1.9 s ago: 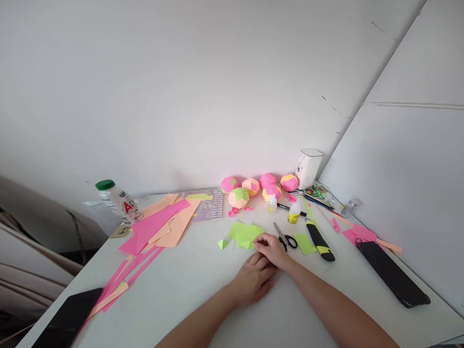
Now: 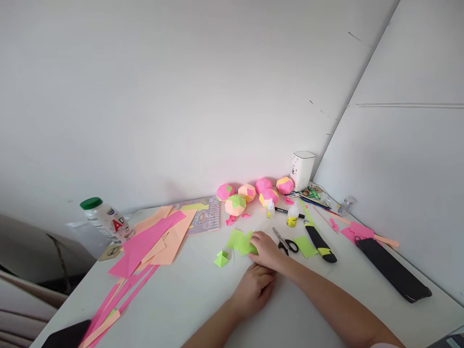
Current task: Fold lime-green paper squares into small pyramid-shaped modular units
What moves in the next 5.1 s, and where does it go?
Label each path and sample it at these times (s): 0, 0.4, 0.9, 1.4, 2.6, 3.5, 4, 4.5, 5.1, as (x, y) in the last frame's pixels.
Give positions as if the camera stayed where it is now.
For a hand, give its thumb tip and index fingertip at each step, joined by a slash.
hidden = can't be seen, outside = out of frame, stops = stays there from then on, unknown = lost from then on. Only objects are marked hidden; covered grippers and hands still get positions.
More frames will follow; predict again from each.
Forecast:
lime-green paper square: hidden (254, 246) (255, 244) (252, 256) (255, 253) stops
stack of lime-green paper squares: (246, 244) (253, 243) (254, 241) stops
left hand: (275, 282)/(282, 286) (265, 264)/(270, 270) (250, 252)/(251, 248) (249, 249)/(251, 243) (258, 254)/(258, 252) (259, 252)/(259, 255) (259, 252)/(258, 255) (260, 253)/(258, 257) (263, 256)/(259, 259)
right hand: (250, 254)/(248, 247) (263, 254)/(258, 250) (262, 251)/(257, 253) (258, 261)/(253, 265) (259, 255)/(259, 256) stops

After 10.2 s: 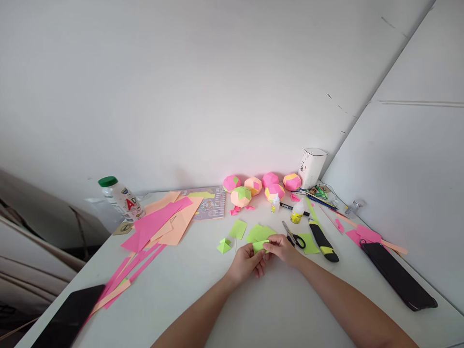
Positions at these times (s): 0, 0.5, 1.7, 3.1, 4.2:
left hand: (267, 250)/(263, 257) (266, 249)/(263, 256) (266, 246)/(262, 254) (258, 245)/(254, 252) (256, 241)/(251, 246)

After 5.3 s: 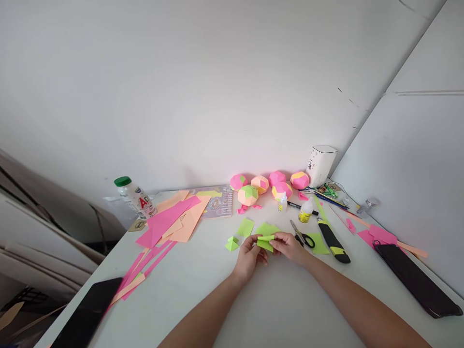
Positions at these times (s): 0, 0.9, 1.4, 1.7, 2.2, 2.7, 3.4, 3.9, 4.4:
left hand: (263, 246)/(262, 239) (262, 237)/(263, 243) (262, 236)/(263, 243) (262, 237)/(263, 242) (271, 245)/(269, 249) (271, 245)/(268, 251) (269, 243)/(266, 249) (269, 244)/(269, 248) (272, 245)/(268, 251)
right hand: (270, 243)/(267, 243) (269, 252)/(268, 247) (268, 252)/(264, 242) (268, 252)/(264, 242) (271, 243)/(271, 247) (271, 243)/(271, 246) (270, 244)/(274, 247) (270, 244)/(274, 250) (270, 243)/(273, 251)

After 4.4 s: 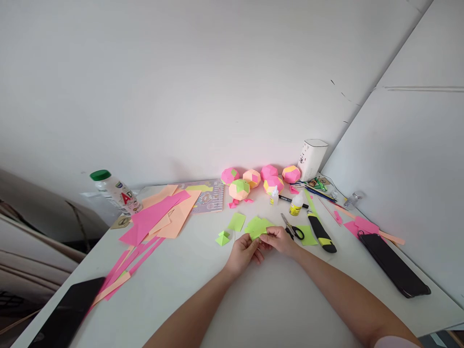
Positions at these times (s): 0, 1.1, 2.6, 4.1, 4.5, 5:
left hand: (262, 237)/(258, 244) (259, 236)/(256, 243) (255, 234)/(252, 231) (260, 236)/(258, 237) stops
right hand: (261, 236)/(264, 243) (263, 235)/(264, 237) (266, 228)/(269, 230) (262, 235)/(263, 234) (259, 241)/(257, 240) (261, 238)/(256, 229)

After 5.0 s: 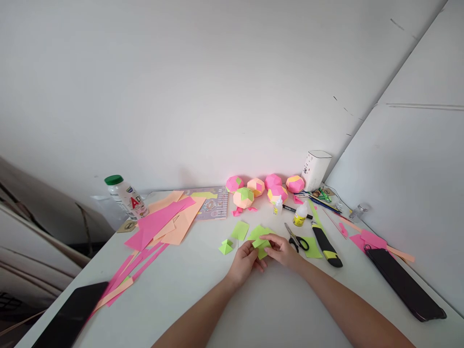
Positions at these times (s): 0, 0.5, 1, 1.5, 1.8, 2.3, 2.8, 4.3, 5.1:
left hand: (263, 247)/(263, 244) (262, 243)/(262, 255) (258, 240)/(258, 249) (257, 240)/(259, 247) (258, 241)/(260, 247) (263, 246)/(262, 250) (265, 246)/(261, 252) (263, 245)/(261, 249) (265, 248)/(263, 253)
right hand: (264, 249)/(259, 239) (267, 242)/(273, 252) (268, 245)/(270, 241) (263, 252)/(263, 253) (265, 249)/(264, 253) (266, 245)/(266, 249) (266, 245)/(268, 248) (265, 244)/(266, 251) (265, 246)/(267, 252)

